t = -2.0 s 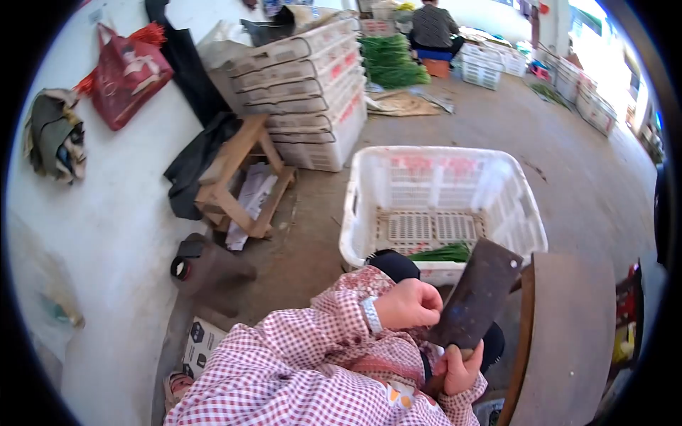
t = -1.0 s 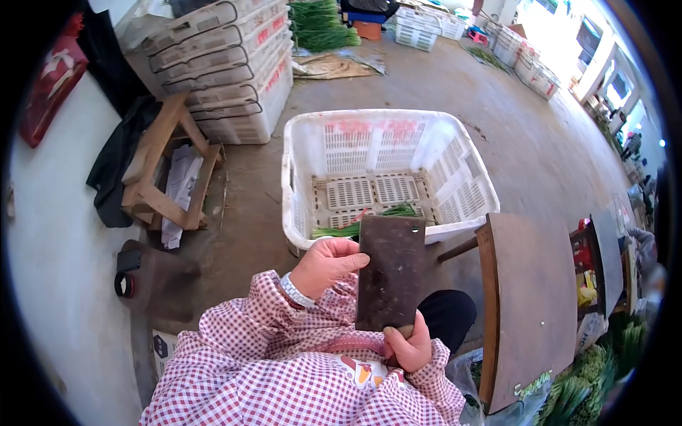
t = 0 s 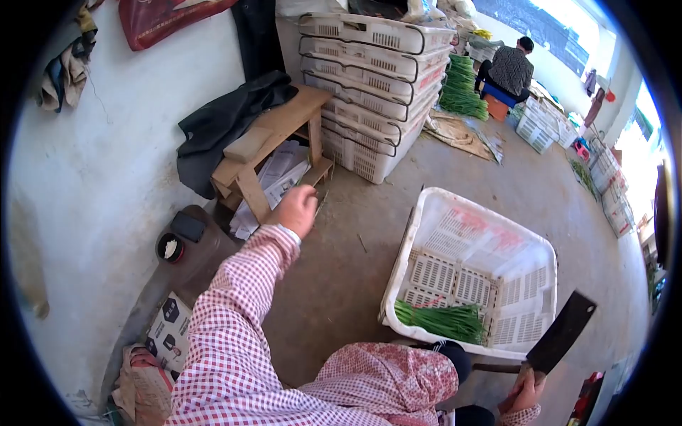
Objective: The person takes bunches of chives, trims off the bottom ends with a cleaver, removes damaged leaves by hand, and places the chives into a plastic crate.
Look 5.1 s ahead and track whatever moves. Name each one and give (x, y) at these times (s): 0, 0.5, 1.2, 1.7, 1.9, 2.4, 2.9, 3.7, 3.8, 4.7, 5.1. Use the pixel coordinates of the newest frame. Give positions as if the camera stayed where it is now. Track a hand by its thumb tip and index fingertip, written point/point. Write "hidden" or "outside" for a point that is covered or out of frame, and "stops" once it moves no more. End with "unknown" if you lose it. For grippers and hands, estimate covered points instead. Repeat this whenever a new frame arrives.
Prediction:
cleaver with wooden handle: (558, 335) (542, 385) (553, 397) outside outside outside (517, 420) outside outside outside outside
flat sharpening stone: (249, 144) (248, 145) (394, 186) outside outside outside stops
left hand: (314, 199)/(310, 191) (244, 159)/(229, 147) (372, 210)/(367, 190) outside/(530, 413) outside outside outside outside outside outside outside
right hand: (532, 374)/(541, 367) (520, 413)/(531, 414) (520, 422)/(529, 421) outside outside outside outside outside outside outside outside

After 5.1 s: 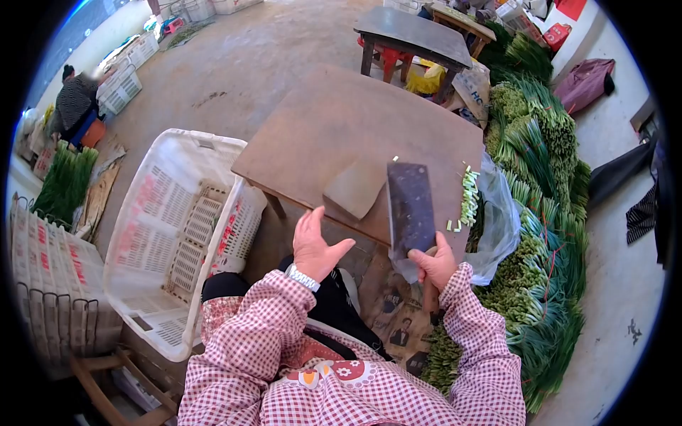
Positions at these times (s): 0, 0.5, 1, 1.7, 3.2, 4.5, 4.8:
cleaver with wooden handle: (411, 213) (398, 228) (406, 194) (403, 193) (438, 162) hidden hidden
flat sharpening stone: (355, 187) (345, 197) (343, 203) (358, 203) (366, 199) hidden (106, 422)
left hand: (348, 241)/(323, 213) (345, 239)/(325, 184) (339, 242)/(320, 191) (365, 239)/(328, 201) (375, 233)/(339, 188) unknown
right hand: (411, 251)/(420, 236) (401, 266)/(410, 252) (400, 220)/(414, 218) (411, 242)/(427, 212) (436, 201)/(437, 176) unknown

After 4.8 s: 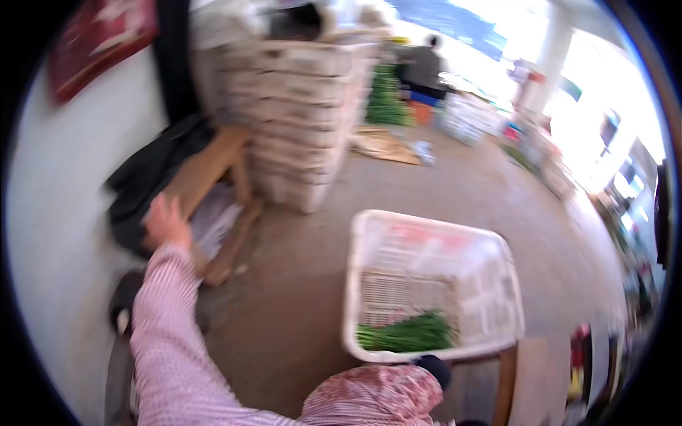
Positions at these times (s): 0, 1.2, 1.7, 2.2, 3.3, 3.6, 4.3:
bunch of chives tied with red band: hidden hidden hidden hidden (536, 420) (517, 402) (552, 404)
left hand: (182, 222)/(173, 200) (475, 401)/(473, 391) (469, 398)/(469, 397) outside outside outside/(527, 414) (540, 417)/(557, 407)
right hand: outside/(525, 423) outside unknown

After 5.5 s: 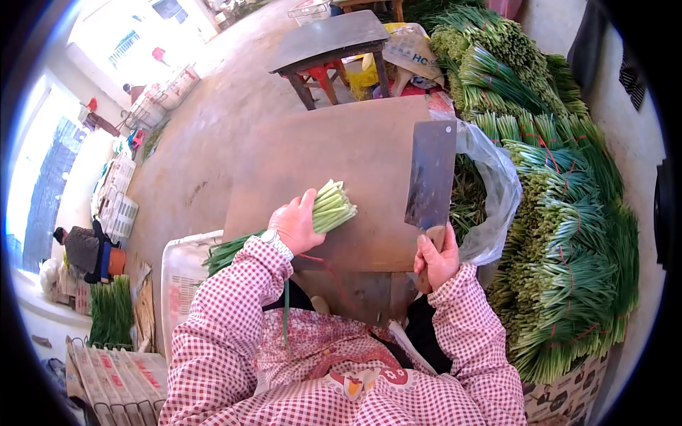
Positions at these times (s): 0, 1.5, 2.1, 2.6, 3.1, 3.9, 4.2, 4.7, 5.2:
cleaver with wooden handle: (430, 181) (371, 225) (363, 221) (355, 212) (342, 190) (391, 182) (393, 188) stops
bunch of chives tied with red band: (279, 232) (264, 259) (264, 255) (264, 255) (257, 255) (255, 240) (252, 249) (250, 271) (211, 258)
left hand: (322, 234)/(314, 193) (336, 242)/(322, 217) (328, 232)/(324, 217) (333, 232)/(326, 215) (337, 237)/(326, 215) (322, 270)/(328, 239) (305, 309)/(307, 287) (251, 285)/(271, 278) (216, 267)/(241, 256)
right hand: (422, 232)/(428, 223) (387, 275)/(391, 248) (386, 260)/(389, 243) (375, 250)/(377, 227) (364, 224)/(368, 206) (404, 205)/(419, 181) (316, 242)/(327, 229) (309, 329)/(312, 289) (307, 327)/(309, 305)

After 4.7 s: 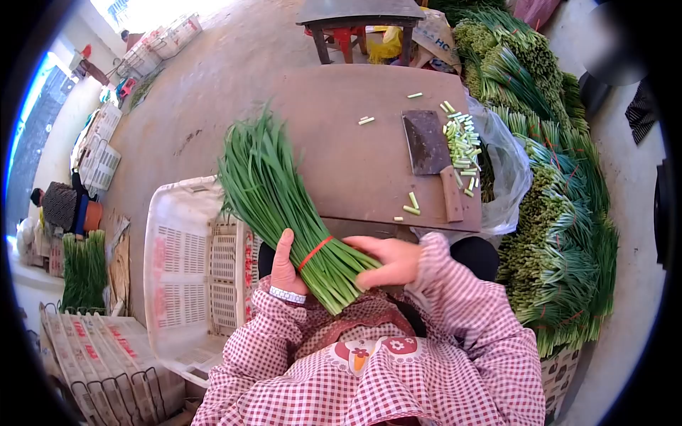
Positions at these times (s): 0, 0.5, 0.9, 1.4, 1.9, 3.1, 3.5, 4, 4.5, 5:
bunch of chives tied with red band: (286, 213) (256, 187) (251, 177) (234, 204) (248, 202) (277, 167) (303, 160) (316, 229) (310, 243) (290, 250)
single chive leaf: hidden hidden (366, 289) (424, 282) (339, 192) hidden hidden hidden hidden hidden
left hand: (285, 230)/(306, 224) (265, 197)/(292, 188) (253, 196)/(285, 182) (190, 196)/(231, 179) (235, 210)/(277, 196) (281, 213)/(311, 196) (311, 225)/(319, 200) (283, 311)/(273, 256) (276, 274)/(279, 258) (256, 289)/(260, 274)
right hand: (357, 281)/(354, 238) (381, 272)/(388, 245) (380, 302)/(385, 293) (459, 310)/(451, 296) (356, 267)/(363, 254) (390, 233)/(395, 188) (336, 283)/(352, 223) (326, 281)/(311, 256) (330, 289)/(329, 268) (334, 267)/(318, 266)

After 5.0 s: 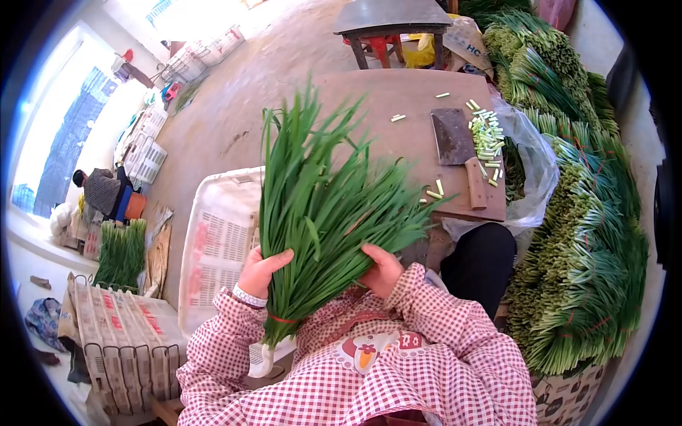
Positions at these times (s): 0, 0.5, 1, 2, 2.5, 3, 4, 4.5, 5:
left hand: (287, 254)/(292, 242) (295, 242)/(300, 233) (304, 257)/(286, 223) (312, 251)/(302, 230) (308, 249)/(304, 226) (307, 250)/(304, 225) (304, 251)/(297, 230) (311, 251)/(305, 230) (315, 247)/(311, 229)
right hand: (362, 245)/(347, 245) (323, 286)/(320, 268) (316, 285)/(312, 266) (331, 261)/(333, 239) (326, 268)/(328, 256) (331, 275)/(325, 269) (320, 271)/(324, 272) (315, 275)/(320, 270) (312, 273)/(316, 275)

